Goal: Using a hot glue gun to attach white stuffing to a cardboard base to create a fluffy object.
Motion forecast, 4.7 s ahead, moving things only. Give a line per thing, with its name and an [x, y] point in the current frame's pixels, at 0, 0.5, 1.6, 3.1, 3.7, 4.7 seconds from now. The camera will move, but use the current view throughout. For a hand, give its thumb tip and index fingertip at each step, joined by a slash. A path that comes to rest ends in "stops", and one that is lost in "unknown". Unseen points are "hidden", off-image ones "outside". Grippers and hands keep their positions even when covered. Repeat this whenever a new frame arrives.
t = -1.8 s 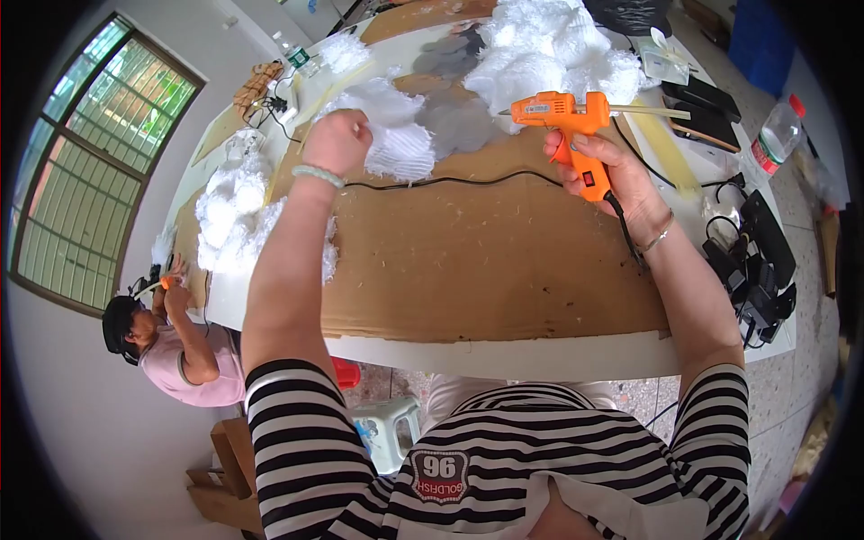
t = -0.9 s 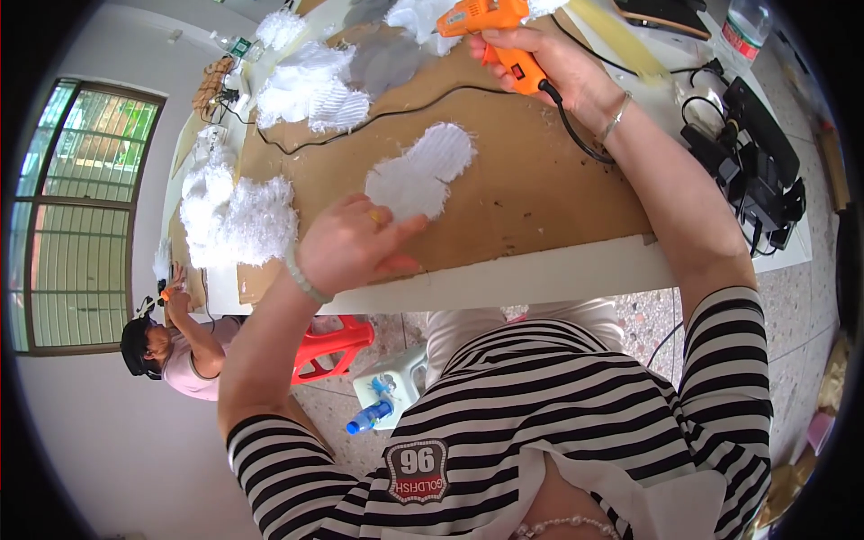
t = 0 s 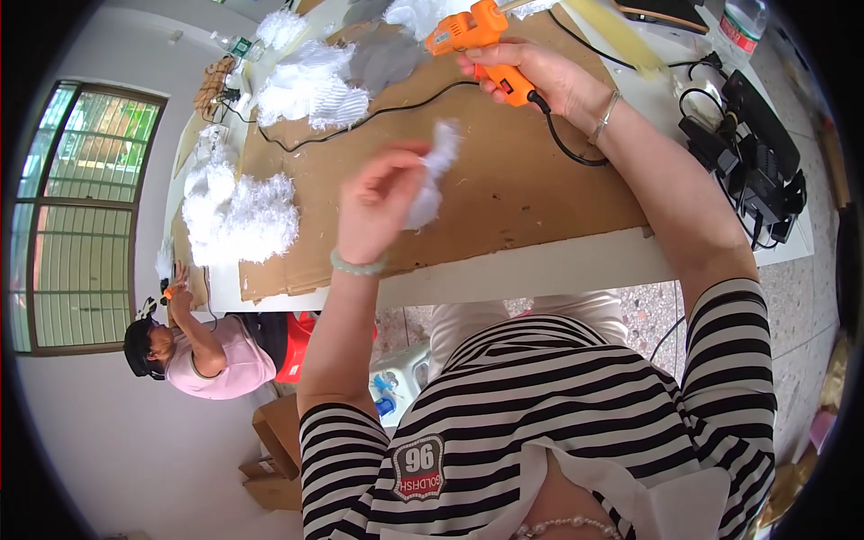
orange hot glue gun: [479, 38] [485, 26] [479, 34] [481, 31] [493, 22] [510, 4]
white fluffy fabric cutout: [432, 170] [453, 191] stops
clear plastic sheet: hidden hidden [392, 51] [384, 57] [384, 50] [410, 93]
left hand: [420, 173]/[421, 161] [320, 101]/[339, 110] [373, 50]/[360, 37] [426, 75]/[413, 56] [429, 67]/[415, 53] [325, 44]/[338, 41]
right hand: [469, 52]/[460, 61] [482, 35]/[457, 48] [476, 59]/[460, 59] [476, 51]/[459, 51] [477, 57]/[469, 41] [478, 46]/[475, 17]

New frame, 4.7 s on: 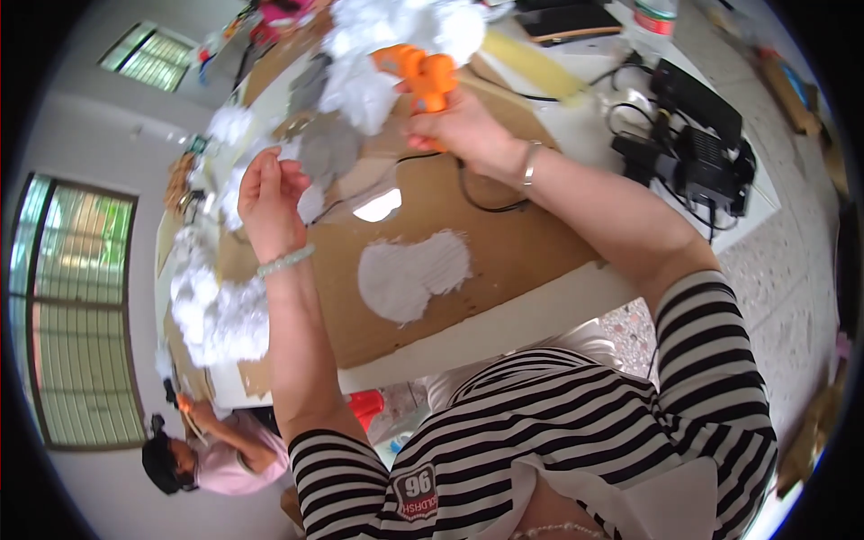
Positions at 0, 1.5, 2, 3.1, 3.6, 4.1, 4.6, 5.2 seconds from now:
orange hot glue gun: [424, 74] [437, 87] [430, 122] [460, 156] [477, 138] [471, 154] [463, 168] [464, 170]
clear plastic sheet: [354, 186] [339, 248] [414, 271] [418, 271] [422, 275] [430, 272] [413, 274] [417, 271]
left hand: [267, 156]/[278, 149] [315, 210]/[321, 200] [415, 287]/[401, 271] [394, 293]/[394, 270] [390, 262]/[403, 253] [404, 257]/[415, 252] [367, 262]/[374, 242] [368, 263]/[366, 236]
right hand: [404, 127]/[396, 96] [406, 119]/[399, 98] [399, 126]/[392, 104] [452, 202]/[435, 185] [466, 185]/[445, 165] [463, 200]/[440, 179] [459, 214]/[439, 194] [460, 217]/[439, 196]

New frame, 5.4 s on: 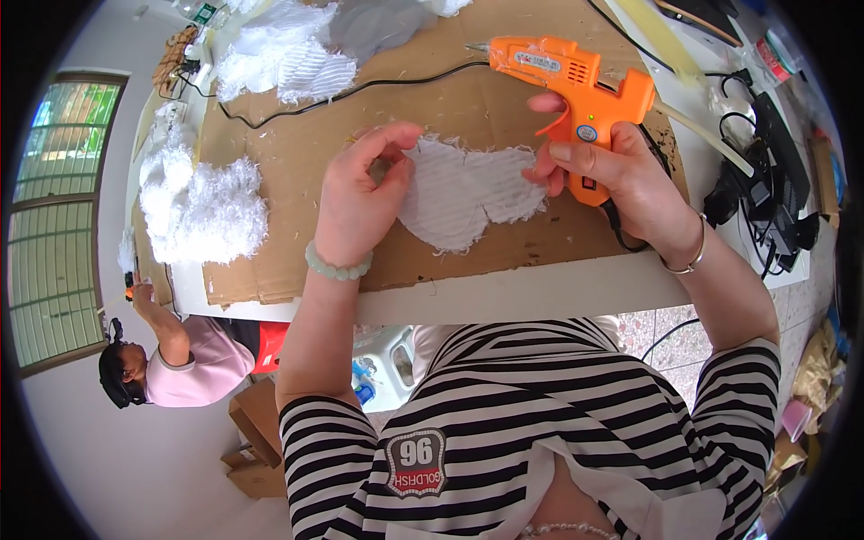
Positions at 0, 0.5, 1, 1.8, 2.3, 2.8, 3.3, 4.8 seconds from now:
orange hot glue gun: [582, 92] [584, 90] [584, 88] [592, 86] [670, 100] [639, 182] [646, 180] [575, 162]
left hand: [403, 166]/[416, 135] [416, 196]/[417, 171] [509, 303]/[501, 254] [509, 269]/[508, 212] [508, 275]/[514, 220] [511, 285]/[523, 233] [510, 292]/[522, 237] [508, 296]/[518, 239]
right hand: [560, 144]/[532, 109] [563, 141]/[535, 106] [567, 145]/[539, 104] [569, 139]/[540, 101] [649, 167]/[622, 123] [640, 247]/[626, 182] [642, 240]/[638, 205] [579, 215]/[589, 177]

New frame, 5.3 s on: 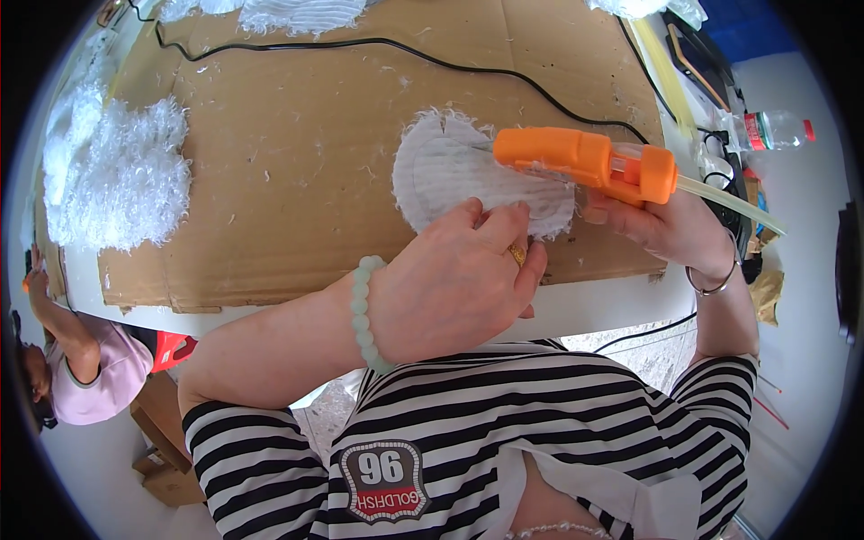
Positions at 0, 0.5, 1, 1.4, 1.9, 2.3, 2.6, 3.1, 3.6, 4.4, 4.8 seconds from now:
orange hot glue gun: [589, 162] [600, 177] [590, 169] [573, 156] [554, 150] [545, 154] [543, 159] [588, 163] [570, 155] [544, 159] [543, 158]
right hand: [591, 219]/[595, 184] [601, 230]/[600, 192] [590, 219]/[597, 181] [575, 205]/[581, 165] [570, 204]/[558, 150] [559, 206]/[550, 160] [559, 204]/[551, 160] [590, 213]/[595, 179] [576, 200]/[570, 162] [557, 204]/[557, 163] [556, 206]/[556, 169]

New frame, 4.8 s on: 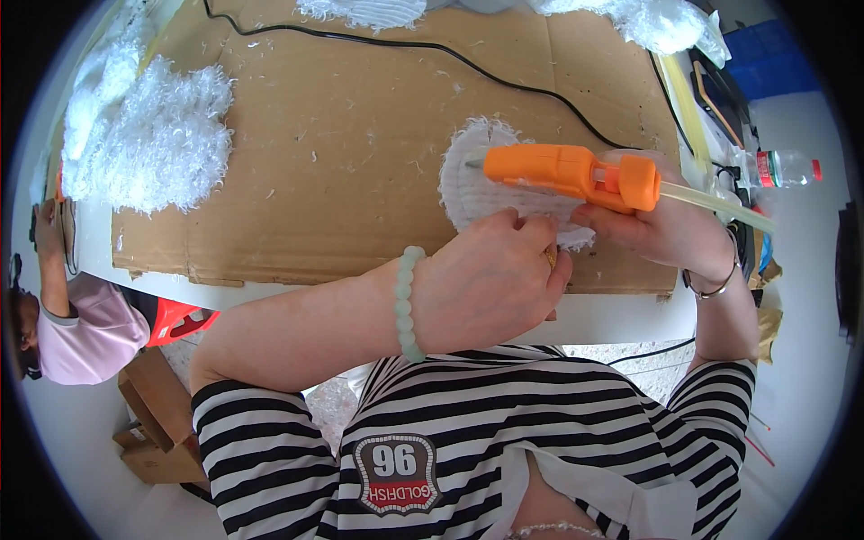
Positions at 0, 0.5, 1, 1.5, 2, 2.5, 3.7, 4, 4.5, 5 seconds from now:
orange hot glue gun: [575, 175] [572, 185] [571, 169] [578, 163] [577, 165] [575, 170] [655, 183] [649, 177] [648, 177] [689, 197]
left hand: [531, 314]/[546, 260] [532, 309]/[548, 258] [529, 309]/[545, 257] [530, 311]/[547, 258] [530, 305]/[553, 255] [529, 306]/[552, 257] [505, 118]/[497, 113] [492, 140]/[489, 134] [508, 187]/[519, 163] [518, 192]/[520, 162]
right hand: [583, 221]/[585, 186] [584, 235]/[585, 197] [580, 220]/[585, 181] [584, 212]/[585, 176] [585, 217]/[584, 178] [590, 225]/[590, 183] [642, 190]/[599, 178] [629, 187]/[593, 178] [631, 189]/[594, 176] [674, 207]/[634, 186]

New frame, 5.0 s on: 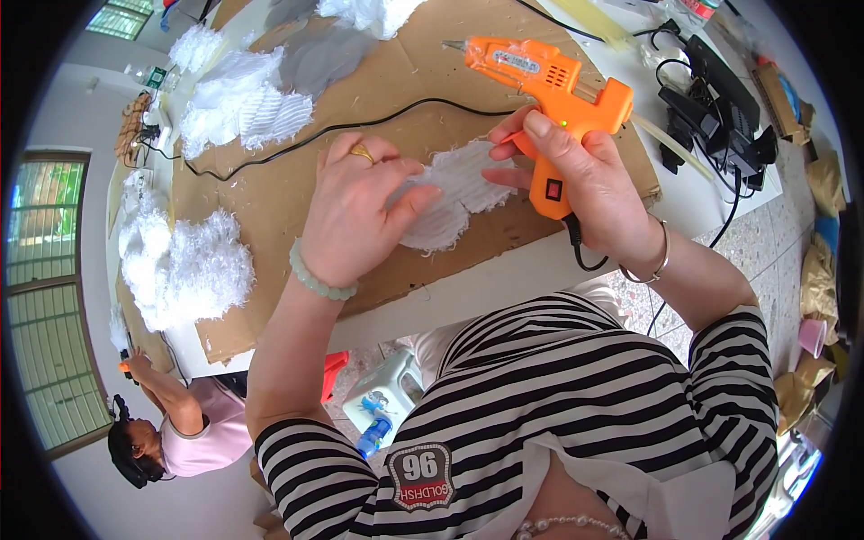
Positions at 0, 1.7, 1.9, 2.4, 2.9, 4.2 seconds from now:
orange hot glue gun: [559, 92] [578, 88] [565, 93] [589, 86] [493, 152] [469, 132]
left hand: [427, 192]/[417, 170] [470, 183]/[463, 164] [467, 186]/[459, 173] [400, 160]/[393, 159] [433, 293]/[421, 266] [370, 194]/[372, 187]
right hand: [539, 114]/[506, 124] [560, 103]/[527, 107] [547, 109]/[519, 114] [572, 104]/[539, 109] [507, 222]/[494, 200] [463, 172]/[452, 174]

